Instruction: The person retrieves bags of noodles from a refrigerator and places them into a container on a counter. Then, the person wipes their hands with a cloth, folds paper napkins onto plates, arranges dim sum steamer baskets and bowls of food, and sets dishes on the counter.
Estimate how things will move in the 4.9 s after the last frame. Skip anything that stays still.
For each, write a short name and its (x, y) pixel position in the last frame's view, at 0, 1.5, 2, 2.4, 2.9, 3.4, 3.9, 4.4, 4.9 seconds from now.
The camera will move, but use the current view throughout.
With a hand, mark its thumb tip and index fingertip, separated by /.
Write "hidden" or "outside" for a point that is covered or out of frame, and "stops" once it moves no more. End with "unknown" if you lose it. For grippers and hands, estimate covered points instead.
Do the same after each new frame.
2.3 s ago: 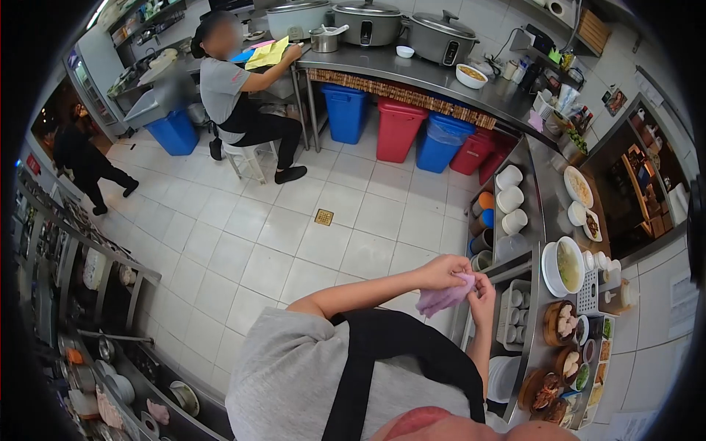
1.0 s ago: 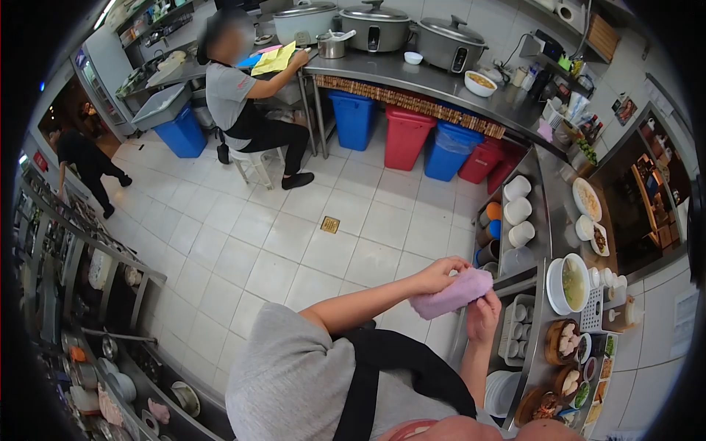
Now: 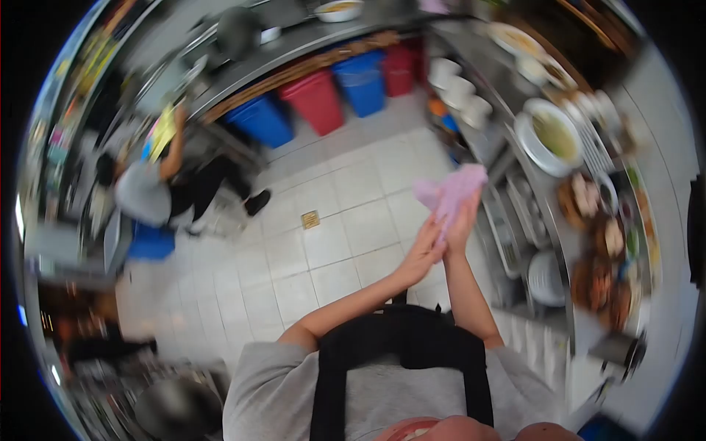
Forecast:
crumpled pink cloth: (452, 196) (580, 333) (584, 327) (569, 334) (532, 241) (397, 197) (396, 117) (305, 34) (317, 30)
left hand: (441, 243)/(443, 218) (590, 273)/(593, 257) (587, 262)/(592, 250) (585, 258)/(587, 245) (496, 253)/(499, 246) (397, 197)/(403, 189) (391, 120)/(393, 114) (305, 30)/(301, 29) (347, 35)/(335, 26)
right hand: (466, 201)/(472, 184) (581, 331)/(594, 318) (596, 313)/(608, 297) (574, 329)/(587, 319) (544, 230)/(551, 226) (407, 203)/(406, 188) (413, 117)/(411, 119) (494, 221)/(501, 226) (446, 232)/(442, 242)

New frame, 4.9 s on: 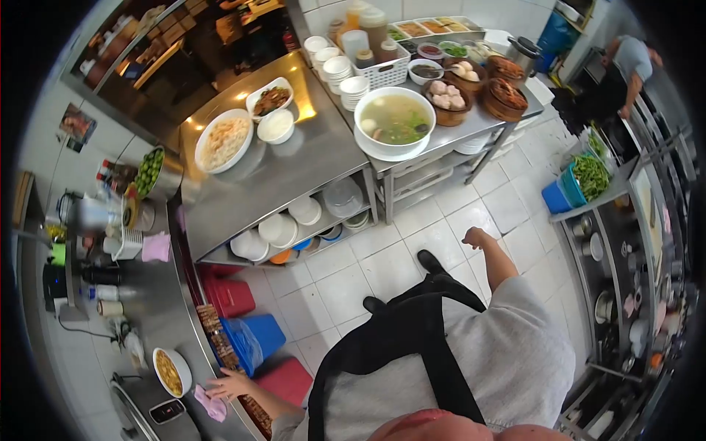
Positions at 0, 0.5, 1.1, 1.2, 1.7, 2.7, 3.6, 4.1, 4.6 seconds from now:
round white plate: hidden hidden hidden hidden (469, 184) (173, 313) (166, 311) stops
white paper napkin: hidden hidden hidden hidden hidden hidden hidden (105, 232) (167, 344)
left hand: (218, 368)/(206, 382) (305, 309)/(280, 299) (349, 310)/(320, 304) (349, 312)/(320, 306) (310, 348)/(283, 352) (177, 331)/(181, 332) unknown
right hand: (463, 240)/(471, 243) (478, 146)/(484, 142) (473, 126)/(482, 121) (478, 125)/(487, 121) (486, 189)/(492, 183) outside unknown

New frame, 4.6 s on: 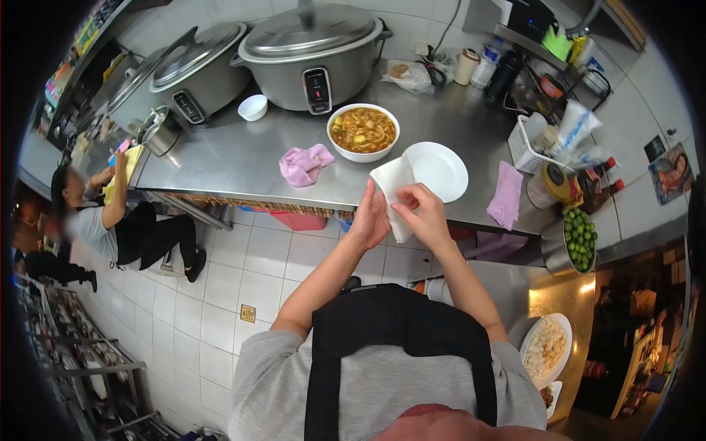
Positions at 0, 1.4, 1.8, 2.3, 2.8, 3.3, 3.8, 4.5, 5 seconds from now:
white paper napkin: (395, 194) (393, 166) (425, 170) (425, 172) (425, 174) (425, 174) (425, 174) (426, 183) (433, 171)
white paper napkin: hidden (315, 205) (364, 203) (458, 222) hidden hidden hidden hidden hidden
left hand: (369, 179)/(404, 179) (316, 209)/(293, 190) (359, 206)/(344, 179) (435, 216)/(426, 178) (482, 239)/(482, 211) (500, 269)/(505, 241) (448, 251)/(451, 224) (410, 192)/(413, 190) (414, 169)/(418, 159)
right hand: (400, 206)/(403, 195) (417, 161)/(403, 155) (447, 163)/(442, 159) (483, 215)/(476, 204) unknown

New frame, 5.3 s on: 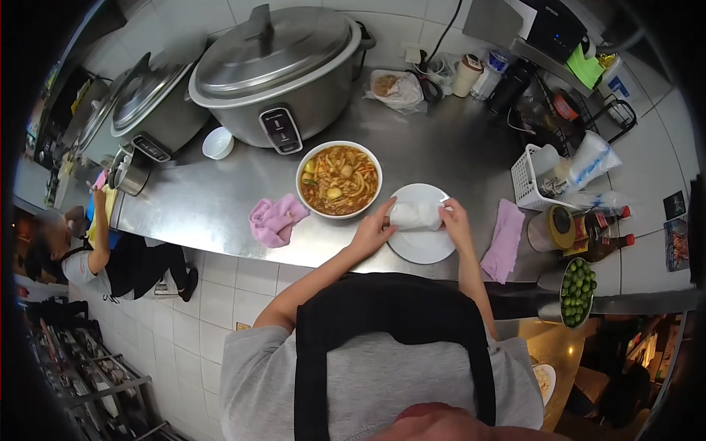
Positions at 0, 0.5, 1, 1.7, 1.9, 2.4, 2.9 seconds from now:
white paper napkin: (417, 215) (430, 192) (432, 233) (422, 217) stops
white bowl of noodle soup: (339, 180) (339, 180) (339, 180) (339, 180) (339, 180) (339, 180) (394, 183)
left hand: (395, 229)/(393, 197) (410, 208)/(400, 174) (402, 237)/(413, 225) (429, 248)/(424, 219) (421, 251)/(426, 220) (286, 182)/(307, 177) (336, 173)/(357, 171)
right hand: (439, 209)/(440, 208) (447, 193)/(446, 187) (445, 237)/(444, 232) (439, 208)/(439, 201) (435, 206)/(434, 199) (377, 201)/(366, 151) (427, 220)/(426, 160)

